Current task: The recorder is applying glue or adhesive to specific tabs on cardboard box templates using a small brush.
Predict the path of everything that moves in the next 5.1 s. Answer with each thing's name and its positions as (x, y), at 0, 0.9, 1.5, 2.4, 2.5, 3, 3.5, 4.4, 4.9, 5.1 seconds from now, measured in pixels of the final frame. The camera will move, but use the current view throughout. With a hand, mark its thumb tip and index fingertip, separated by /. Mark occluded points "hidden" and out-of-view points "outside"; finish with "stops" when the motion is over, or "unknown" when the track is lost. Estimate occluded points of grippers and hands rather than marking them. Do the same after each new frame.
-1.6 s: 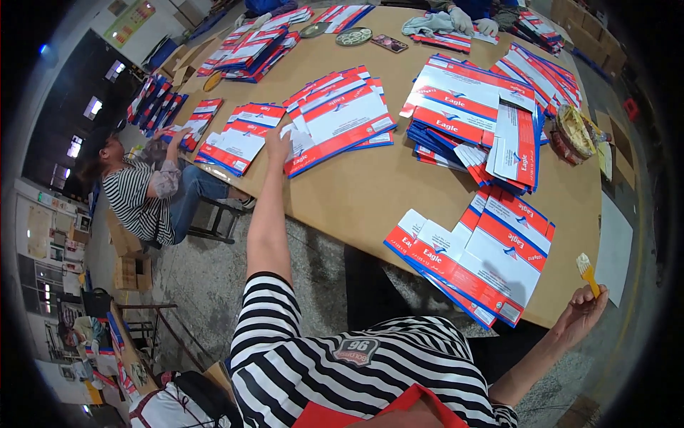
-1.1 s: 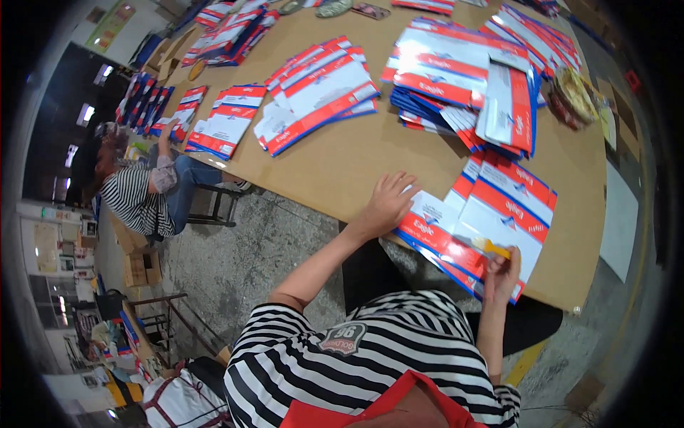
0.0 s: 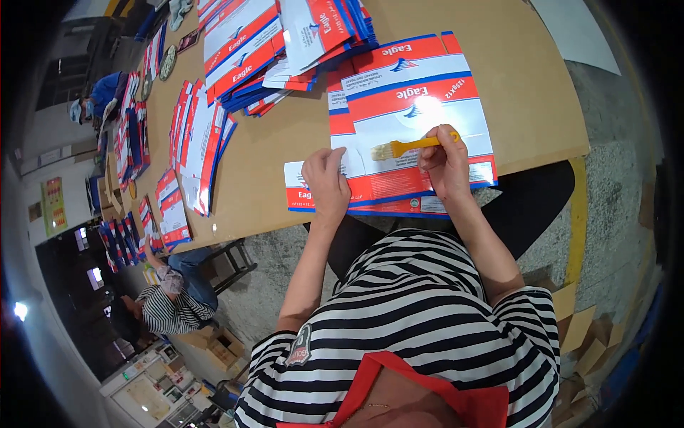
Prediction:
small yellow glue brush: (413, 146) (402, 159) (390, 169) (384, 174) (378, 174) (377, 183) (374, 181) (390, 165) (383, 166) (384, 164)
left hand: (335, 175)/(341, 150) (316, 172)/(320, 176) (316, 172)/(323, 180) unknown
right hand: (443, 127)/(432, 135) (414, 148)/(406, 153) (398, 160)/(391, 167) (393, 170)/(393, 177) (388, 171)/(388, 176) (385, 180)/(385, 182) (384, 181)/(381, 182) (398, 155)/(394, 164) (387, 154)/(386, 161) (387, 154)/(386, 161)

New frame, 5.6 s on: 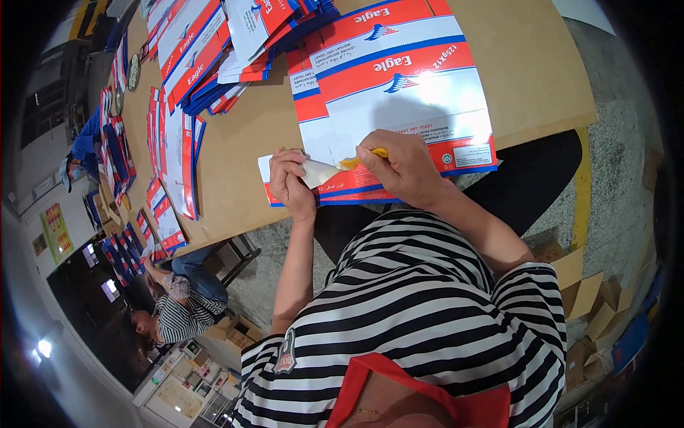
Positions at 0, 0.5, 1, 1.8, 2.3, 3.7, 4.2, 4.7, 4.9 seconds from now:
right hand: (362, 152)/(366, 154) (373, 148)/(376, 151) (372, 160)/(374, 157) (377, 154)/(373, 147) (380, 167)/(372, 163) (382, 163)/(373, 161) (377, 173)/(366, 170) (376, 157)/(372, 151) (371, 161)/(370, 155)

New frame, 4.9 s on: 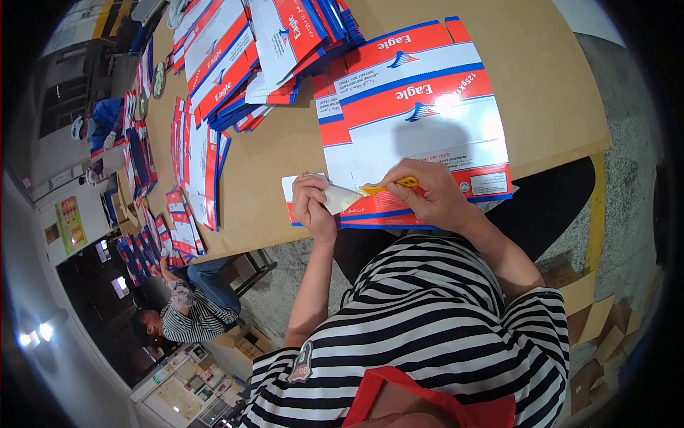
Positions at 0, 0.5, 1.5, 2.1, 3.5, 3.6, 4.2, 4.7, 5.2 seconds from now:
small yellow glue brush: (386, 186) (385, 188) (639, 113) (610, 122) (437, 142) (437, 141) (385, 172) (367, 193) (359, 198)
red, white and blue Eagle box template: (422, 125) (421, 126) (314, 278) (194, 149) stops
red, white and blue Eagle box template: (333, 124) (333, 124) (333, 124) (333, 124) (333, 124) (396, 141) stops
left hand: (314, 193)/(320, 201) (313, 192)/(319, 200) (281, 257)/(284, 258) (189, 196)/(188, 188) (307, 185)/(306, 170) (321, 184)/(323, 167) (308, 191)/(313, 190) (309, 191)/(314, 198) (307, 190)/(313, 199)

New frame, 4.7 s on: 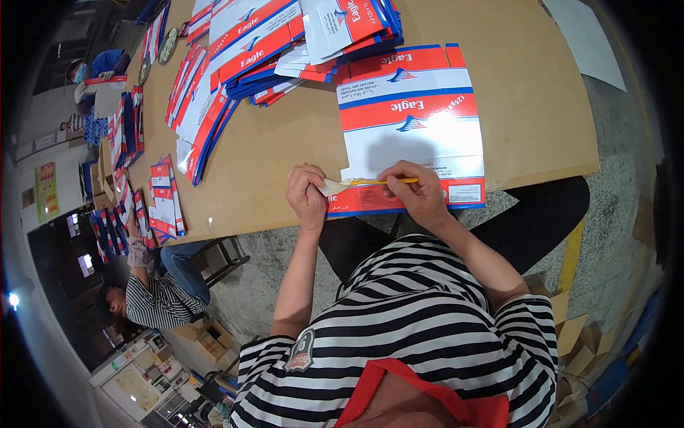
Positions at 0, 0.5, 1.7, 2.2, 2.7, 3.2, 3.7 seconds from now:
right hand: (390, 178)/(383, 181) (383, 181)/(379, 186) (388, 181)/(384, 184) (389, 165)/(381, 171) (387, 161)/(379, 164) (374, 170)/(376, 172) (371, 173)/(374, 172)

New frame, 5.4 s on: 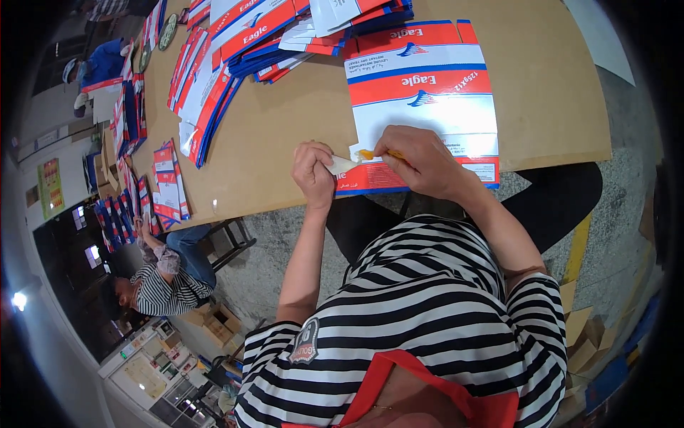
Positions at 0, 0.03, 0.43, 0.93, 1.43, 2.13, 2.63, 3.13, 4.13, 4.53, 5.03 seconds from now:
small yellow glue brush: (379, 154) (379, 154) (378, 156) (382, 158) (383, 153) (463, 107) (324, 113) (227, 97) (410, 23) (472, 20) (551, 75)
red, white and blue Eagle box template: (422, 110) (422, 110) (422, 110) (422, 111) (422, 110) (415, 116) (371, 172) (270, 196) (205, 81) (187, 92) (187, 92)
left hand: (316, 154)/(324, 161) (316, 154)/(324, 161) (317, 153)/(325, 161) (316, 153)/(324, 161) (319, 153)/(325, 159) (377, 190)/(354, 142) (320, 222)/(321, 191) (278, 258)/(261, 237) (208, 129)/(193, 123) (294, 41)/(298, 43) (270, 24)/(281, 30)
right hand: (386, 160)/(385, 155) (387, 159)/(385, 154) (385, 159)/(383, 154) (390, 159)/(388, 155) (394, 154)/(393, 151) (490, 112)/(486, 112) (340, 80)/(329, 87) (232, 84)/(249, 95) (452, 4)/(426, 8) (517, 25)/(498, 20) (576, 87)/(567, 78)

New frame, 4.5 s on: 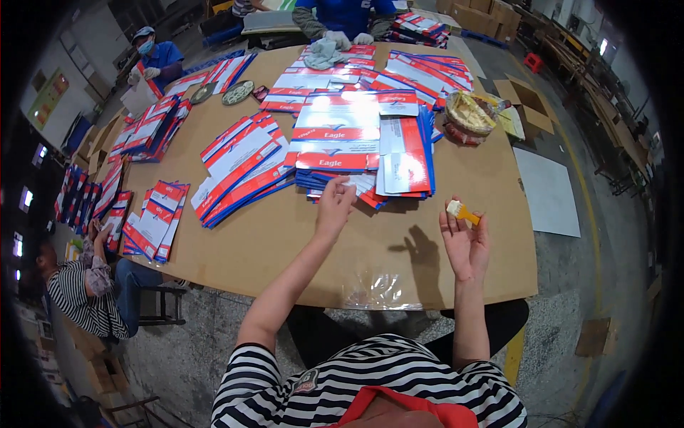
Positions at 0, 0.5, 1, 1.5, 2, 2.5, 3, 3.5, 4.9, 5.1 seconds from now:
small yellow glue brush: (464, 212) (499, 246) (459, 180) (374, 122) (381, 113) (408, 188) (363, 248) (419, 252) (440, 276) (460, 241)
bunch of Eagle box templates: (340, 128) (340, 128) (341, 128) (343, 131) (337, 124) (354, 213) (345, 296) (344, 291) (421, 271) (418, 265)
left hand: (347, 183)/(345, 185) (329, 157)/(330, 166) (297, 133)/(272, 131) (305, 143)/(291, 146) (300, 123)/(292, 117) (339, 274)/(324, 256) (362, 332)/(363, 324) (282, 287)/(265, 280) (375, 293)/(377, 286) (341, 265)/(346, 249)
right hand: (487, 217)/(478, 214) (514, 250)/(508, 246) (479, 187)/(468, 181) (397, 115)/(390, 128) (405, 108)/(388, 117) (432, 159)/(418, 166) (366, 221)/(360, 228) (440, 231)/(426, 237) (461, 257)/(452, 261) (482, 234)/(474, 238)

